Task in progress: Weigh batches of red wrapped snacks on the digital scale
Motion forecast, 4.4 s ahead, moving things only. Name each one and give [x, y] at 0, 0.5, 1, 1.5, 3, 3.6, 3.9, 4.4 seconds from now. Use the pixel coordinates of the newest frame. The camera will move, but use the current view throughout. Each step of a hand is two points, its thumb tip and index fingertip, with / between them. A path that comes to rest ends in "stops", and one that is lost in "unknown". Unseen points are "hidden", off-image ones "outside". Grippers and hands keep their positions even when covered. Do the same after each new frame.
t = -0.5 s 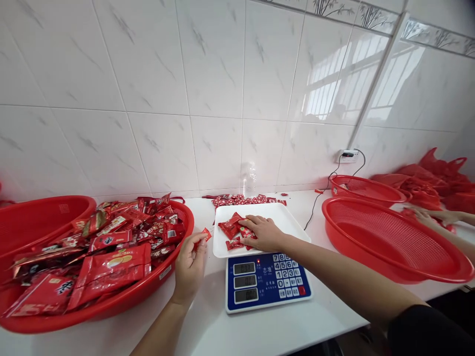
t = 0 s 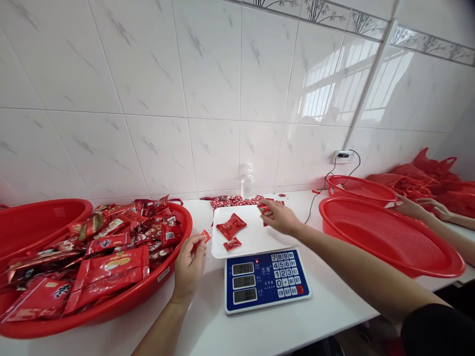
small orange-red candy packet: [206, 236] [207, 236] [204, 236] [205, 235] [223, 245] [225, 249] [223, 249] [225, 253]
bunch of red and white wrapped snacks: [265, 212] [340, 206] [341, 227] stops
bunch of red wrapped snacks: [232, 229] [232, 229] [232, 229] [233, 226] [347, 230] stops
left hand: [205, 242]/[206, 238] [206, 241]/[207, 236] [203, 241]/[203, 237] [204, 241]/[204, 237] [218, 252]/[219, 242] [222, 256]/[225, 248] [222, 255]/[224, 247] [223, 257]/[225, 254]
right hand: [264, 215]/[260, 202] [335, 207]/[337, 198] [248, 234]/[243, 212] [229, 238]/[228, 231] [255, 242]/[250, 230] [229, 252]/[233, 251] [231, 249]/[235, 252] [226, 256]/[233, 254]

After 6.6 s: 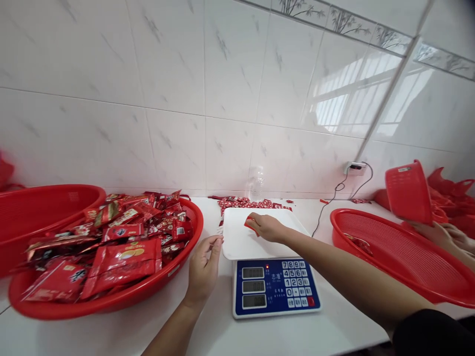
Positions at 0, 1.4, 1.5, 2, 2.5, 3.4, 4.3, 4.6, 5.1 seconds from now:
red snack packet with barcode: hidden hidden hidden hidden [224, 240] [242, 247] [260, 240] [267, 241] [251, 238]
dark red snack packet with white label: hidden hidden hidden [191, 207] [224, 214] [249, 224] [266, 221] [268, 220] [258, 213]
red snack packet with white lettering: hidden hidden hidden [183, 228] [213, 244] [234, 259] [225, 248] stops
red and white snack packet: hidden hidden hidden hidden [205, 230] [223, 246] [216, 237] stops
right hand: [248, 221]/[249, 226] [176, 258]/[165, 241] [176, 251]/[166, 232] [184, 222]/[186, 220] [213, 234]/[218, 231] [238, 239]/[240, 236] [263, 233]/[266, 228] [267, 232]/[269, 228] [253, 221]/[255, 218]

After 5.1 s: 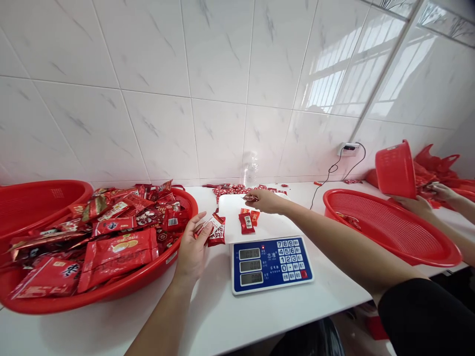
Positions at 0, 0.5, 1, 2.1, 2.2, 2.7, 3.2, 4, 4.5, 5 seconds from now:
dark red snack packet with white label: [251, 199] [262, 204] [255, 211] [252, 213] [252, 211] [254, 210] hidden hidden [252, 210] [254, 209]
small orange-red candy packet: [255, 217] [255, 217] [255, 217] [255, 217] [255, 217] [255, 217] hidden hidden hidden [266, 219]
right hand: [246, 207]/[248, 204] [262, 208]/[260, 202] [257, 212]/[253, 208] [257, 218]/[248, 212] [258, 218]/[249, 214] [259, 219]/[253, 222] [245, 229]/[238, 222] [255, 228]/[244, 229] [260, 220]/[252, 221] [277, 217]/[269, 221]

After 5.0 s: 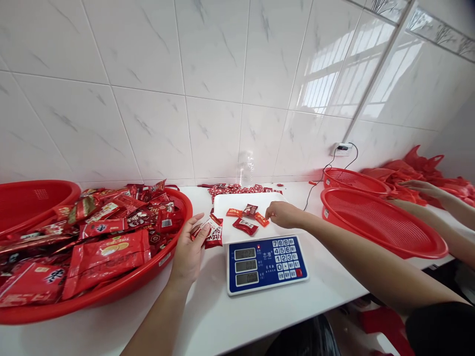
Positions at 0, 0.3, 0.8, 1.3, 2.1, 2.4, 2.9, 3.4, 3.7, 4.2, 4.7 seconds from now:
red snack packet with white lettering: [214, 234] [214, 233] [214, 233] [214, 232] [229, 235] [230, 231] [258, 205] [260, 213] [252, 215] hidden hidden
red and white snack packet: [204, 226] [205, 226] [205, 226] [203, 225] [217, 230] [218, 230] [206, 223] stops
left hand: [209, 224]/[203, 214] [209, 224]/[203, 214] [210, 224]/[203, 215] [206, 223]/[202, 215] [220, 234]/[217, 219] [219, 233]/[217, 219] [207, 226]/[204, 216] stops
right hand: [273, 217]/[265, 221] [270, 221]/[259, 220] [275, 220]/[267, 222] [271, 218]/[264, 220] [229, 234]/[234, 237] [230, 239]/[234, 235] [261, 208]/[262, 209] [264, 214]/[260, 213] [258, 214]/[251, 213] [247, 214]/[242, 214] [236, 212]/[234, 216]

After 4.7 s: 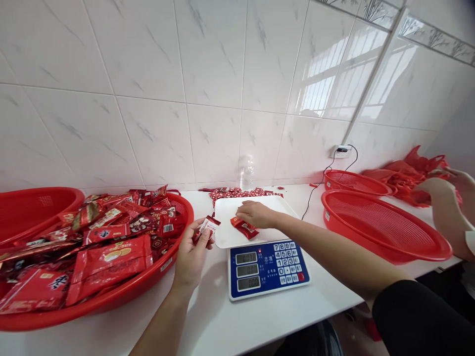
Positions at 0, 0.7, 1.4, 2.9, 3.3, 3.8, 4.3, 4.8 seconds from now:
red snack packet with white lettering: hidden [249, 212] [264, 223] stops
red and white snack packet: [209, 227] [210, 227] [242, 205] [254, 215] stops
large red snack bag: [111, 266] [111, 266] [111, 266] [111, 266] [111, 266] [148, 265] [163, 248] [163, 248]
left hand: [208, 229]/[205, 221] [210, 231]/[206, 222] [219, 237]/[214, 225] unknown
right hand: [237, 216]/[235, 220] [257, 221]/[251, 218] [251, 208]/[245, 208] [282, 297]/[275, 293] [282, 299]/[275, 295] [283, 296]/[277, 294] [283, 295]/[276, 292] [282, 289]/[275, 286]

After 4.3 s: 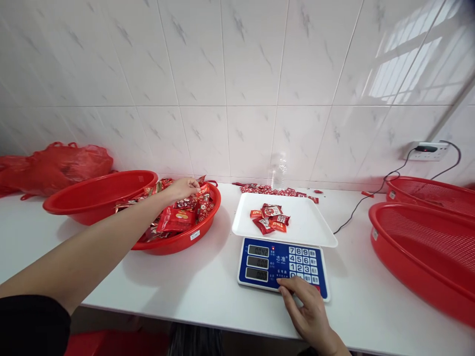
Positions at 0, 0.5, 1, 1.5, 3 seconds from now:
left hand: [204, 194]/[200, 191] [255, 203]/[254, 197] [288, 211]/[284, 202] [217, 211]/[220, 200] [223, 207]/[226, 201]
right hand: [284, 291]/[277, 285] [284, 285]/[276, 279] [284, 282]/[276, 278] [267, 224]/[269, 204] [388, 204]/[406, 214]

